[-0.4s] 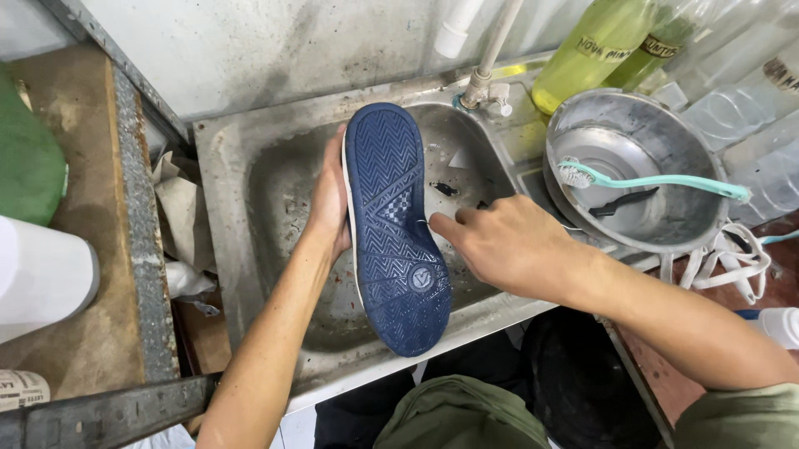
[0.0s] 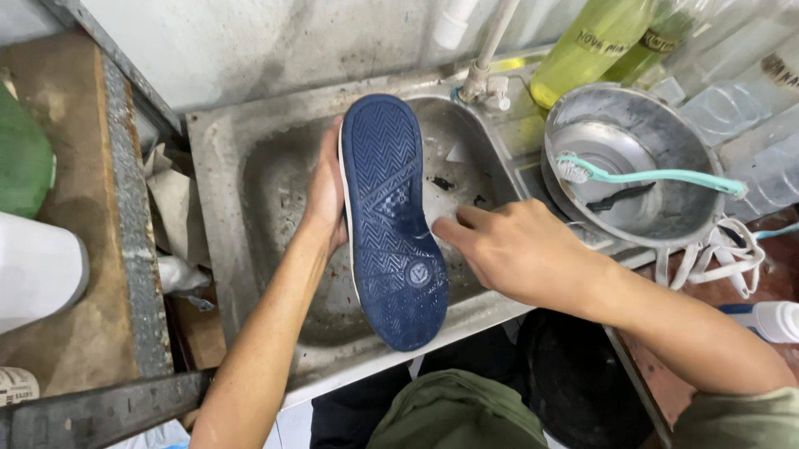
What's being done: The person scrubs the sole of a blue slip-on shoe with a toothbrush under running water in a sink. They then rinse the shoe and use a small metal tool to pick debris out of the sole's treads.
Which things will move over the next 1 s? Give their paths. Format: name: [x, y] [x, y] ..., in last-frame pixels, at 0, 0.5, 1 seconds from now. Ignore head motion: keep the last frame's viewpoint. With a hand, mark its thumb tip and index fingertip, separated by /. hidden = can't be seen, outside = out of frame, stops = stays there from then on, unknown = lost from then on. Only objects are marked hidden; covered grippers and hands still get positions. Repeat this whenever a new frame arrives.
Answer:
small metal picking tool: [427, 231] [419, 230] [447, 242]
right hand: [466, 244]/[449, 243] [463, 241]/[437, 238] [490, 252]/[473, 252]

